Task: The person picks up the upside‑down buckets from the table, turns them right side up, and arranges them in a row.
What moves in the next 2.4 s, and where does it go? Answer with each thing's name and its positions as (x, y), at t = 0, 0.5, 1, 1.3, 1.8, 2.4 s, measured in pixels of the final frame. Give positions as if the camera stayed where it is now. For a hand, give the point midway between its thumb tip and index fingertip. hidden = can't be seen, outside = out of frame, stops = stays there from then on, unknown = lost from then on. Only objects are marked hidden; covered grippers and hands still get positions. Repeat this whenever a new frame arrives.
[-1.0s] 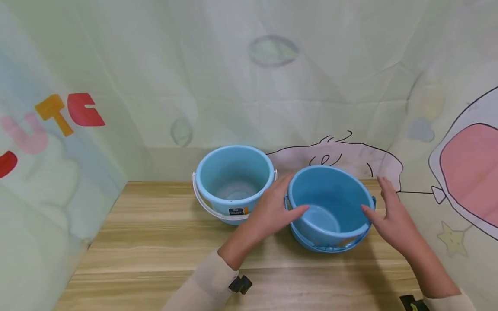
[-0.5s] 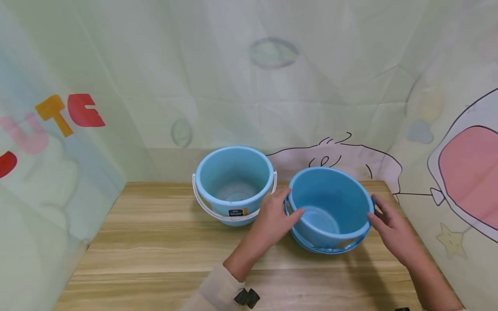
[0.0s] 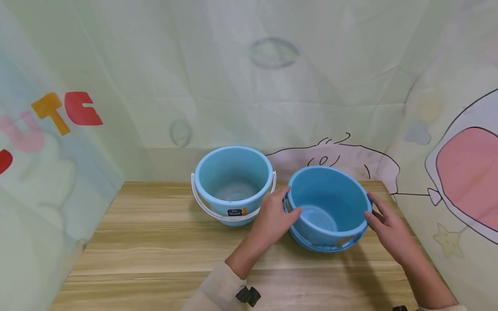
blue bucket with blue handle: (327, 208) (325, 202) (325, 198) (324, 194) stops
left hand: (286, 195) (285, 188) (286, 184) (285, 180) (283, 176) (283, 176)
right hand: (354, 200) (351, 193) (348, 189) (347, 186) (345, 183) (345, 182)

